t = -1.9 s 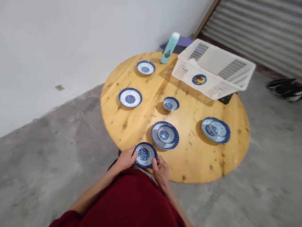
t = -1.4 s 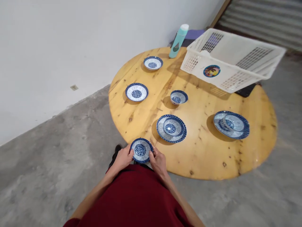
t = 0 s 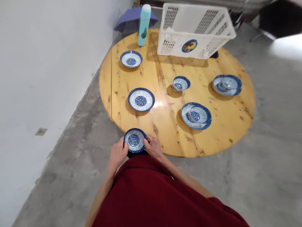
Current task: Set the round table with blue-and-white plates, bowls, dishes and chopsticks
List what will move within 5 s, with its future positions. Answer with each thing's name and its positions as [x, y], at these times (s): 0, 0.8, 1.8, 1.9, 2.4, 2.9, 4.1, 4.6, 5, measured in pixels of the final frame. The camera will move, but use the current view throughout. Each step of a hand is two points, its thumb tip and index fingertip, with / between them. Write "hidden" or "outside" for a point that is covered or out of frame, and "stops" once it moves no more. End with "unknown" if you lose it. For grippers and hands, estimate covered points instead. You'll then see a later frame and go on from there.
blue-and-white bowl: [135, 141] [143, 95] [141, 97] stops
left hand: [126, 142]/[129, 142] [138, 87]/[136, 93] [140, 89]/[139, 94] [139, 89]/[139, 94] [139, 89]/[137, 93] [134, 78]/[133, 84] [121, 87]/[125, 91] [132, 89]/[137, 92] [132, 89]/[136, 91]
right hand: [144, 139]/[140, 138] [149, 100]/[148, 101] [143, 103]/[143, 104] [143, 103]/[142, 104] [142, 104]/[142, 104] [145, 104]/[144, 107] [143, 105]/[142, 107] [144, 100]/[147, 101] [144, 100]/[147, 101]

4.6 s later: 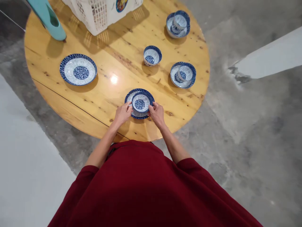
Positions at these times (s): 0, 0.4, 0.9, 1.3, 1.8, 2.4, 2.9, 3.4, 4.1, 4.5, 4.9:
blue-and-white bowl: [152, 56] [152, 56] [152, 56] [150, 60] [137, 72] [96, 61] [82, 65] [76, 72] [78, 75] [78, 75] [75, 73]
left hand: [131, 107]/[133, 104] [130, 107]/[131, 104] [118, 109]/[119, 107] [118, 111]/[119, 110] [105, 96]/[108, 95] [58, 76]/[60, 78] [62, 79]/[65, 82] [63, 69]/[67, 76] [68, 72]/[72, 75] [69, 72]/[73, 74] [62, 67]/[67, 70]
right hand: [149, 106]/[148, 102] [149, 105]/[148, 103] [157, 74]/[155, 75] [153, 66]/[151, 66] [142, 79]/[141, 78] [100, 67]/[102, 69] [88, 71]/[89, 71] [87, 77]/[86, 77] [86, 76]/[88, 76] [86, 77]/[87, 77] [85, 74]/[87, 74]

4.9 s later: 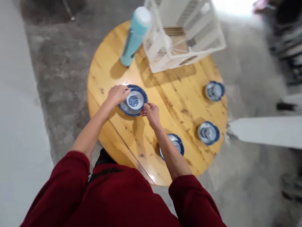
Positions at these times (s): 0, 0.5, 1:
blue-and-white bowl: [134, 100] [142, 93] [142, 93]
left hand: [128, 92]/[129, 94] [148, 122]/[148, 119] [187, 184]/[186, 181]
right hand: [144, 105]/[143, 104] [156, 138]/[153, 133] unknown

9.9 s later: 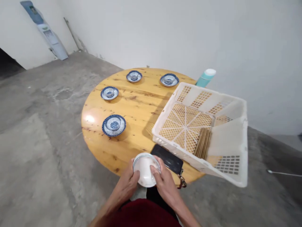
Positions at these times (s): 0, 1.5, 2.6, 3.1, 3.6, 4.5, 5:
stack of small white dishes: [146, 170] [102, 121] [132, 99] [136, 99] [138, 99] [138, 96] [138, 96]
left hand: [141, 171]/[142, 159] [98, 120]/[102, 120] [128, 96]/[130, 98] [132, 95]/[133, 97] [134, 95]/[135, 97] [108, 105]/[112, 105] [111, 106]/[114, 106]
right hand: [152, 166]/[150, 158] [106, 120]/[108, 118] [132, 99]/[134, 100] [137, 100]/[138, 101] [139, 99]/[140, 101] [140, 100]/[138, 100] [143, 104]/[140, 106]

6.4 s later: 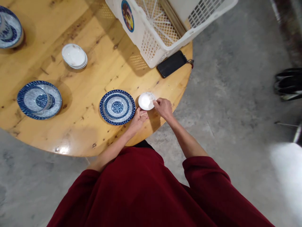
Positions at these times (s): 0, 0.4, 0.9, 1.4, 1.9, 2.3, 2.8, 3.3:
left hand: [146, 114]/[145, 107] [147, 113]/[146, 107] [146, 116]/[144, 108] [130, 138]/[135, 133] [120, 144]/[124, 138] [124, 154]/[127, 147] [122, 163]/[124, 154] [113, 163]/[115, 153]
right hand: [154, 101]/[155, 107] [154, 100]/[154, 104] [154, 98]/[154, 103] [155, 128]/[153, 132] [140, 143]/[141, 147] [144, 148]/[144, 149] [138, 151]/[137, 150] [137, 155]/[136, 152]

